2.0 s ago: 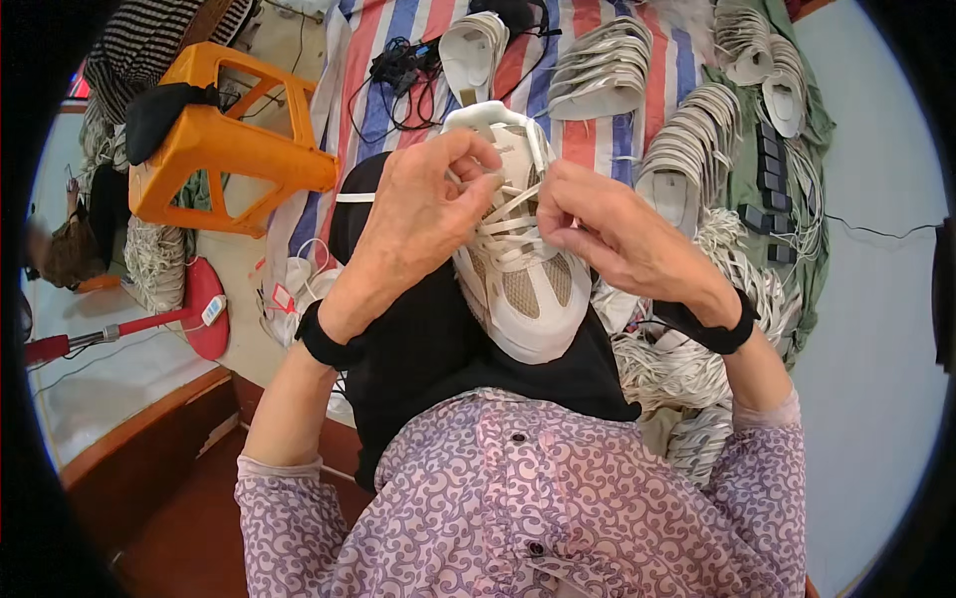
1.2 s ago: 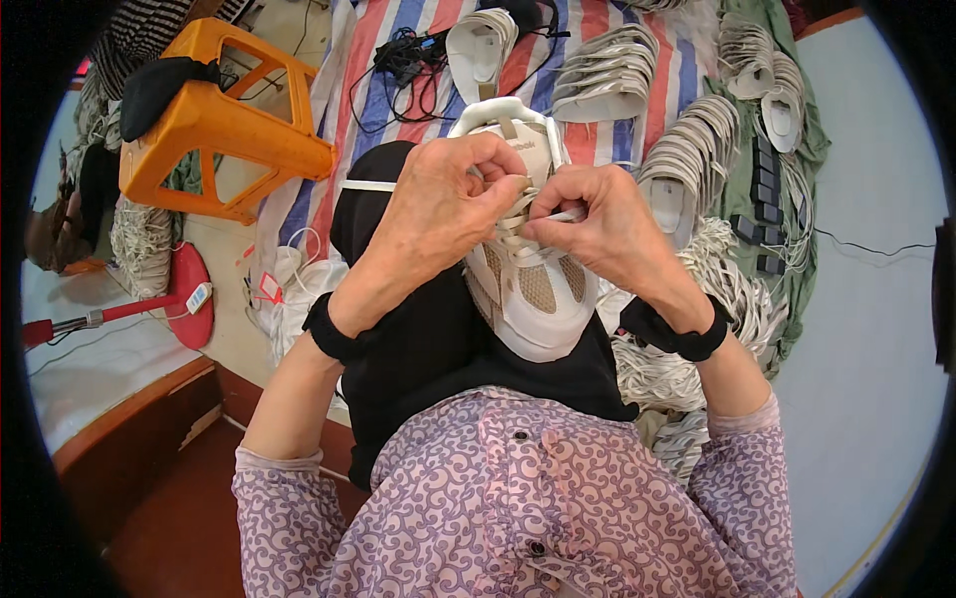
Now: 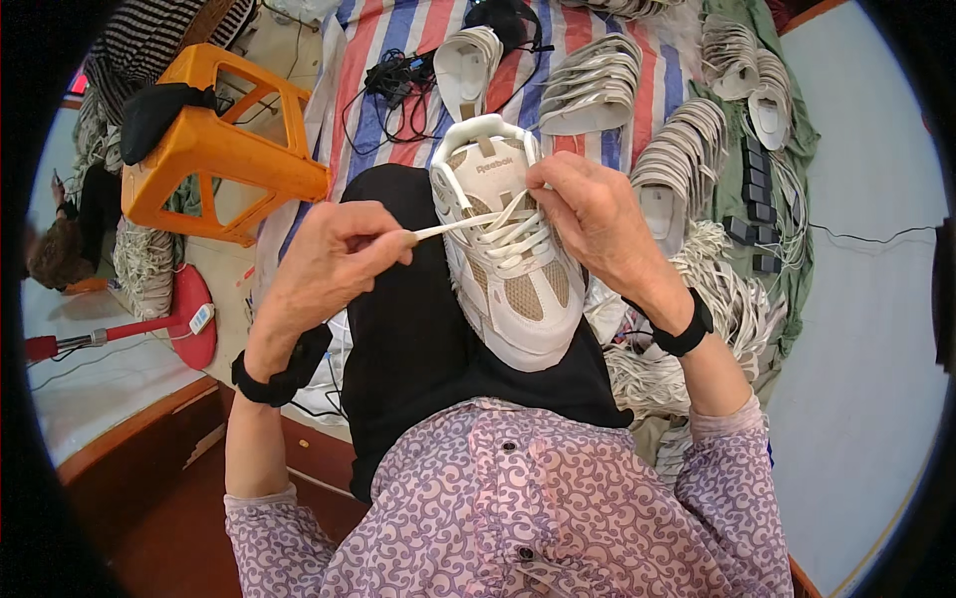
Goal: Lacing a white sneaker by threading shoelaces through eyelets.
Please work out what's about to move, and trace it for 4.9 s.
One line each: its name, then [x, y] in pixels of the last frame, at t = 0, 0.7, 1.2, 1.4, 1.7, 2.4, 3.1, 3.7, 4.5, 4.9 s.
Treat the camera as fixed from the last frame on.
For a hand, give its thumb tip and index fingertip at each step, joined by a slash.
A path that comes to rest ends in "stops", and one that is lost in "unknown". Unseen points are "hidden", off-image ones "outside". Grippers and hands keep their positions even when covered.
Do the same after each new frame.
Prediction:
white shoelace: [505, 224] [504, 228] [492, 226] [490, 226] [489, 229] [489, 235] [500, 227] [503, 228] [532, 272] [509, 233]
left hand: [405, 237]/[396, 261] [280, 242]/[297, 258] [163, 239]/[172, 213] [165, 244]/[173, 220] [174, 247]/[185, 228] [189, 244]/[199, 230] [186, 287]/[191, 267] [126, 367]/[124, 342] unknown
right hand: [544, 194]/[540, 181] [537, 177]/[538, 177] [519, 231]/[511, 217] [526, 232]/[519, 220] [517, 234]/[524, 227] [499, 226]/[493, 217] [616, 85]/[594, 76] [759, 175]/[758, 139] [752, 223]/[747, 220] [568, 205]/[560, 207]

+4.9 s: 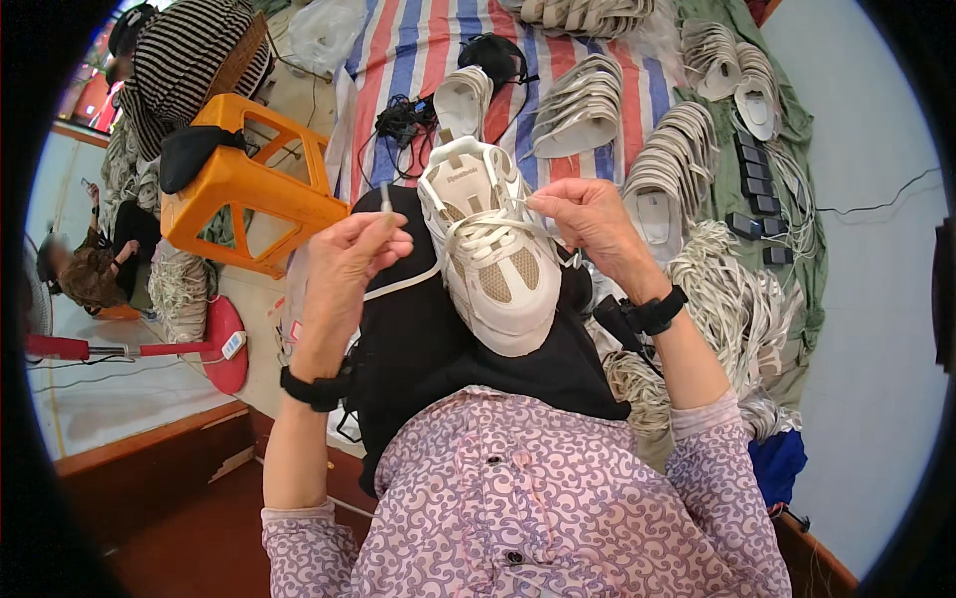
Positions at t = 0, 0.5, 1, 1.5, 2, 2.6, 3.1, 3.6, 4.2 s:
white shoelace: [485, 229] [486, 229] [478, 237] [466, 248] [463, 253] [497, 231] [493, 227] [497, 228] [464, 234]
left hand: [383, 216]/[397, 218] [427, 226]/[436, 236] [438, 237]/[445, 250] [431, 237]/[425, 256] [428, 242]/[433, 260] [482, 198]/[483, 187] [478, 206]/[475, 199] [462, 192]/[460, 190] [313, 211]/[312, 210]
right hand: [536, 201]/[531, 204] [525, 193]/[528, 198] [483, 199]/[483, 190] [454, 225]/[447, 217] [454, 231]/[446, 226] [536, 199]/[539, 201] [503, 213]/[507, 213] [613, 153]/[616, 157] [504, 223]/[492, 210]

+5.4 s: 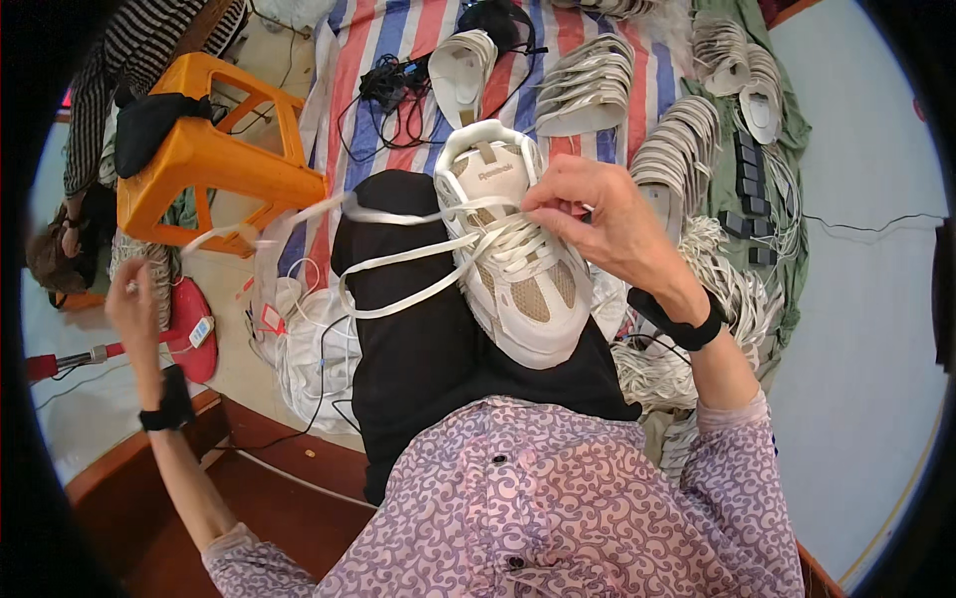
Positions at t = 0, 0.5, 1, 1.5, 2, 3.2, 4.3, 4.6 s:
white shoelace: [496, 233] [496, 240] [498, 237] [494, 236] [504, 228] [515, 222] [525, 216] [509, 219]
left hand: [140, 266]/[140, 264] [454, 279]/[455, 284] [431, 244]/[429, 257] [429, 268]/[430, 278] [431, 272]/[433, 283] [455, 213]/[448, 207] [523, 214]/[513, 204] [520, 181]/[524, 183]
right hand: [545, 215]/[537, 210] [532, 214]/[541, 211] [531, 219]/[530, 210] [535, 224]/[520, 207] [682, 79]/[678, 57] [558, 191]/[560, 183] [820, 214]/[816, 199] [820, 241]/[818, 231]

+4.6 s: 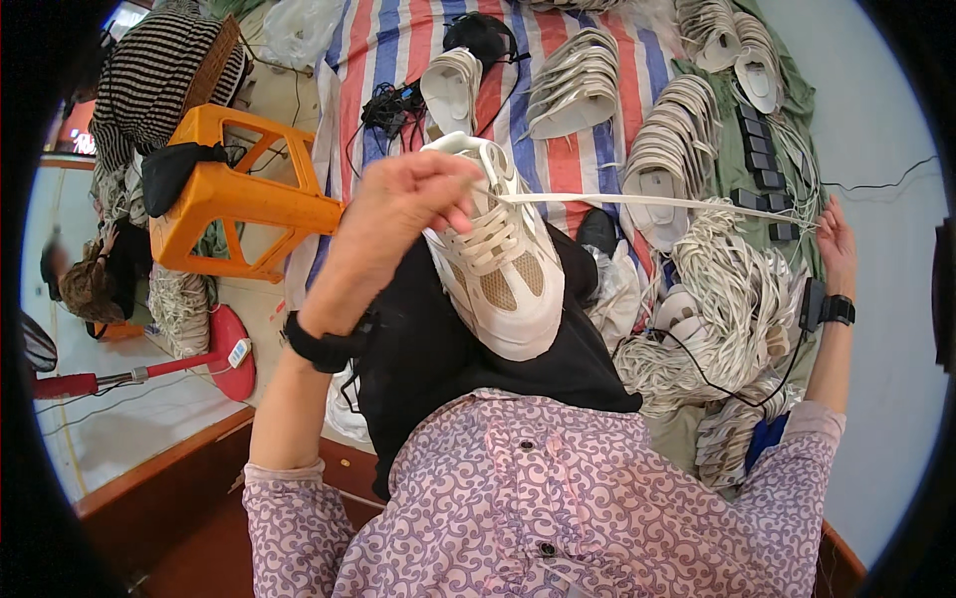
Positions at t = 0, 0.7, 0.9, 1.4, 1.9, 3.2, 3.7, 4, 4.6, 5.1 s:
white shoelace: [491, 220] [479, 230] [481, 228] [487, 230] [479, 231] [472, 235] [472, 234] [472, 232] [454, 233] [471, 237]
left hand: [462, 179]/[472, 181] [105, 322]/[106, 296] [129, 366]/[127, 346] [169, 379]/[170, 366] [194, 371]/[194, 357] [417, 236]/[459, 249] [437, 242]/[466, 251] [418, 242]/[441, 246] [326, 309]/[328, 296] [404, 287]/[392, 238]
right hand: [832, 202]/[829, 192] [613, 170]/[609, 170] [516, 201]/[514, 195] [495, 203]/[493, 202] [473, 209]/[465, 199] [332, 553]/[324, 541] [492, 209]/[492, 199] [495, 211]/[502, 208] [480, 222]/[479, 209] [501, 331]/[505, 322]

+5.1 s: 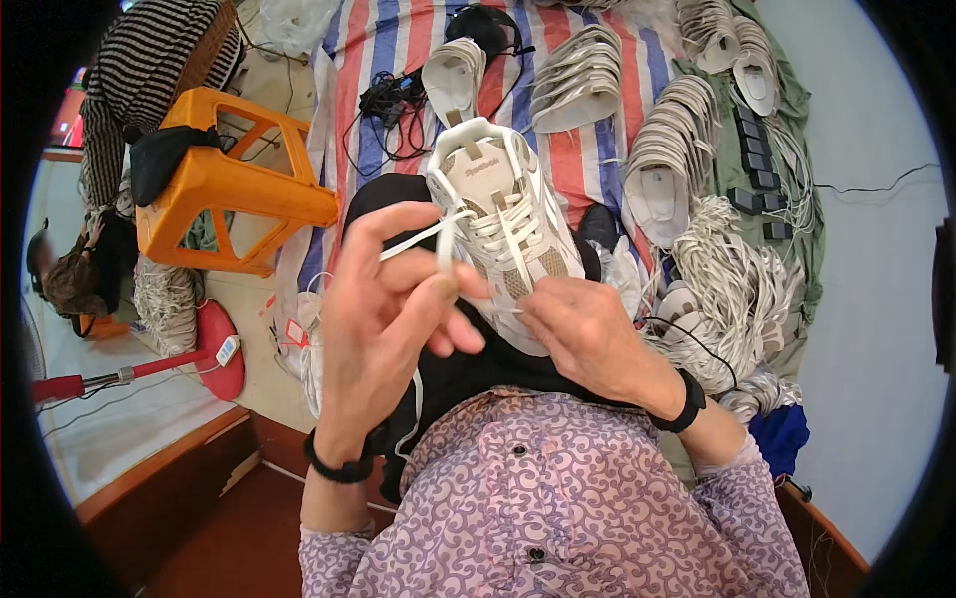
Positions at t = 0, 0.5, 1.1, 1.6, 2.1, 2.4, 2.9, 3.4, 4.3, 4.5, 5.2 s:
left hand: [433, 279]/[416, 226] [442, 246]/[453, 253] [467, 213]/[460, 213] [457, 217]/[447, 220] [482, 198]/[473, 203] [481, 197]/[473, 201] [457, 216]/[484, 225] [484, 223]/[470, 213] [387, 202]/[396, 226] [340, 199]/[360, 212] [98, 311]/[104, 300]
right hand: [525, 325]/[531, 316] [521, 317]/[536, 311] [521, 317]/[533, 311] [516, 318]/[528, 309] [519, 311]/[529, 303] [555, 270]/[549, 244] [518, 199]/[513, 184] [526, 195]/[509, 174] [727, 130]/[724, 131] [776, 153]/[772, 153] [757, 157]/[756, 161]

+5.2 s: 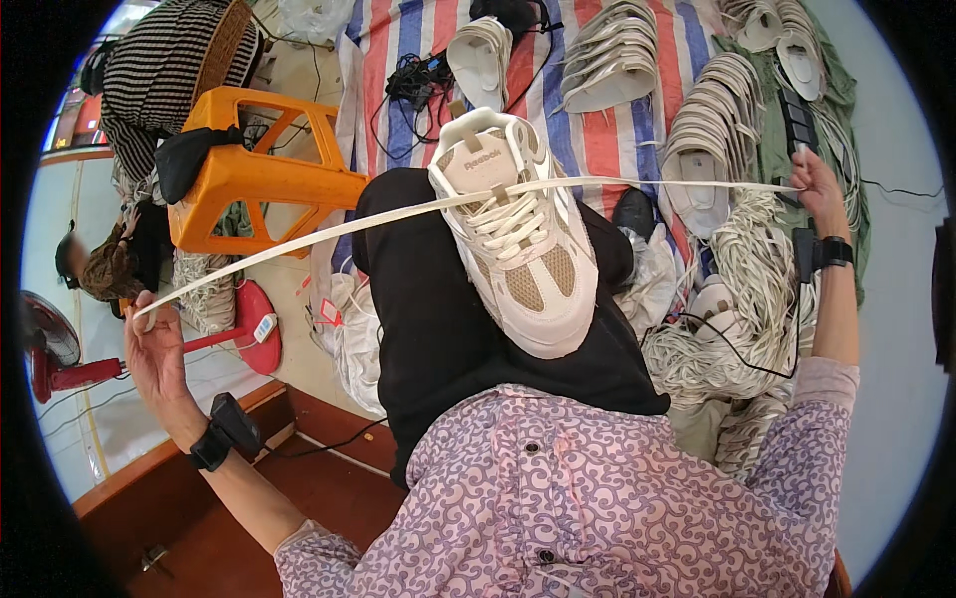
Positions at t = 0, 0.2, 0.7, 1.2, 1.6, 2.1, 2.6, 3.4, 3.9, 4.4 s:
white shoelace: [505, 209] [504, 209] [504, 215] [505, 216] [508, 213] [502, 224] [500, 231] [501, 220] [503, 216] [514, 209]
left hand: [129, 309]/[135, 298] [131, 343]/[135, 324] [89, 426]/[83, 392] [280, 283]/[295, 264] [407, 209]/[422, 220] [452, 222]/[461, 236] [462, 213]/[452, 226] [462, 230]/[455, 225] [451, 231]/[447, 229] [450, 210]/[464, 193]
right hand: [801, 146]/[801, 151] [772, 152]/[770, 154] [579, 151]/[574, 163] [555, 176]/[557, 180] [553, 169]/[558, 172] [502, 162]/[504, 155] [484, 201]/[481, 191] [533, 95]/[525, 110] outside outside

